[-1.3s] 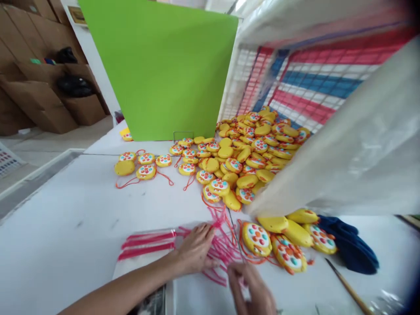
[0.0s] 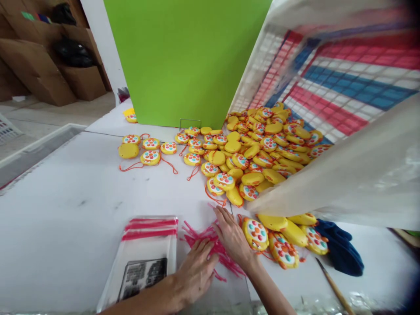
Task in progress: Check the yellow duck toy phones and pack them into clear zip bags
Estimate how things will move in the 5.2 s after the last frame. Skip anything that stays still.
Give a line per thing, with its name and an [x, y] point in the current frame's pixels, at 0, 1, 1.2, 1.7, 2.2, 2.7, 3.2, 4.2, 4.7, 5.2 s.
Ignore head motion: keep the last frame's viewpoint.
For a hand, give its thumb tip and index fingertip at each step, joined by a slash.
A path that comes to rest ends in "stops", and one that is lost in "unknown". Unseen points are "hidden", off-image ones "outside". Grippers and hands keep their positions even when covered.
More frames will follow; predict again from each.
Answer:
bunch of pink plastic strips: [217, 248] [215, 251] [215, 253] [215, 254] [219, 247] [220, 257] [231, 275] [206, 253] [212, 247] [205, 245]
left hand: [212, 272]/[219, 258] [204, 263]/[215, 233] [204, 260]/[217, 233] [205, 255]/[213, 246] [210, 245]/[215, 242] [219, 246]/[222, 263] [198, 238]/[197, 239] [205, 214]/[200, 220] [204, 241]/[203, 246] unknown
right hand: [217, 226]/[213, 213] [213, 263]/[217, 235] [214, 269]/[216, 240] [216, 262]/[211, 246] [212, 248]/[218, 255] [223, 237]/[222, 245] [237, 243]/[242, 263] [197, 246]/[202, 260] [207, 235]/[202, 238] [196, 240]/[194, 245]

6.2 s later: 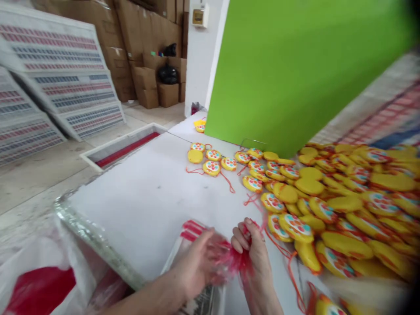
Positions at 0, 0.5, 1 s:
bunch of pink plastic strips: [236, 258] [132, 261] outside
left hand: [212, 225]/[221, 235] [140, 237]/[146, 241] unknown
right hand: [245, 219]/[249, 237] [147, 258]/[133, 250] outside/[24, 297]

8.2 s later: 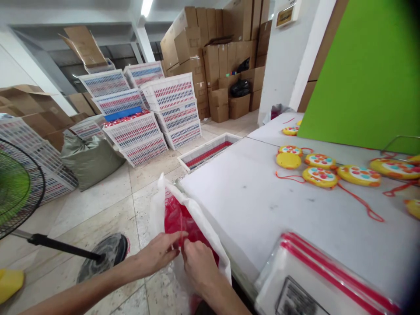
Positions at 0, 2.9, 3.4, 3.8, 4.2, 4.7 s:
yellow duck toy phone: [358, 176] [358, 176] [369, 168] [380, 202] [414, 262] outside
left hand: [176, 251]/[186, 242] [283, 213]/[283, 202] [387, 176]/[367, 159] [394, 210]/[397, 190] [416, 273]/outside outside/[404, 230]
right hand: [191, 251]/[184, 251] outside/[418, 261] unknown

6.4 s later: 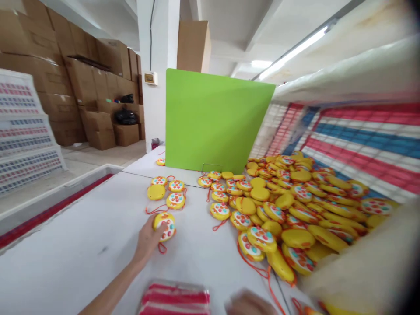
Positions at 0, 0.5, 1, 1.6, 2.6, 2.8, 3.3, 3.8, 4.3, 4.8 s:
yellow duck toy phone: [165, 227] [158, 219] stops
yellow duck toy phone: [220, 211] [219, 211] [197, 249] [203, 262] [184, 213] stops
yellow duck toy phone: [262, 238] [262, 238] [262, 238] [262, 238] [255, 236] [226, 241] [205, 263] [209, 272] [183, 231] [169, 237]
yellow duck toy phone: [250, 247] [250, 247] [250, 247] [250, 247] [250, 247] [250, 247] [250, 247] [250, 247] [248, 245] [212, 241]
left hand: [164, 222]/[161, 215] [198, 231]/[199, 226] [198, 227]/[199, 233] [203, 246]/[204, 246] [189, 237]/[192, 239] [194, 234]/[203, 244] [205, 250]/[205, 248] [213, 282]/[212, 253] [184, 231]/[184, 228] [194, 236]/[199, 239]

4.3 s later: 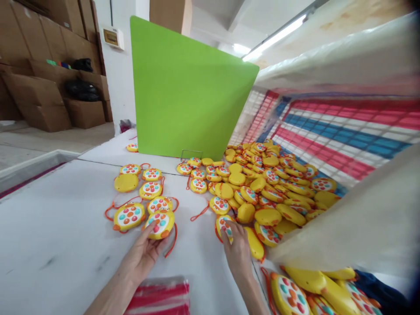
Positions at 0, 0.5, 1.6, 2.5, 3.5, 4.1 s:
yellow duck toy phone: [159, 225] [143, 234] stops
yellow duck toy phone: [226, 228] [191, 231] [180, 255] [174, 224] [176, 221] [176, 221]
yellow duck toy phone: [219, 206] [219, 206] [219, 206] [216, 206] [180, 249] [178, 251]
left hand: [159, 225]/[160, 221] [172, 230]/[177, 232] [181, 246]/[178, 235] [177, 244]/[177, 242] [176, 245]/[179, 230] [179, 257]/[176, 228]
right hand: [222, 229]/[223, 221] [192, 245]/[184, 237] [191, 254]/[185, 247] [219, 208]/[215, 205] [193, 243]/[188, 238] [189, 251]/[185, 244]

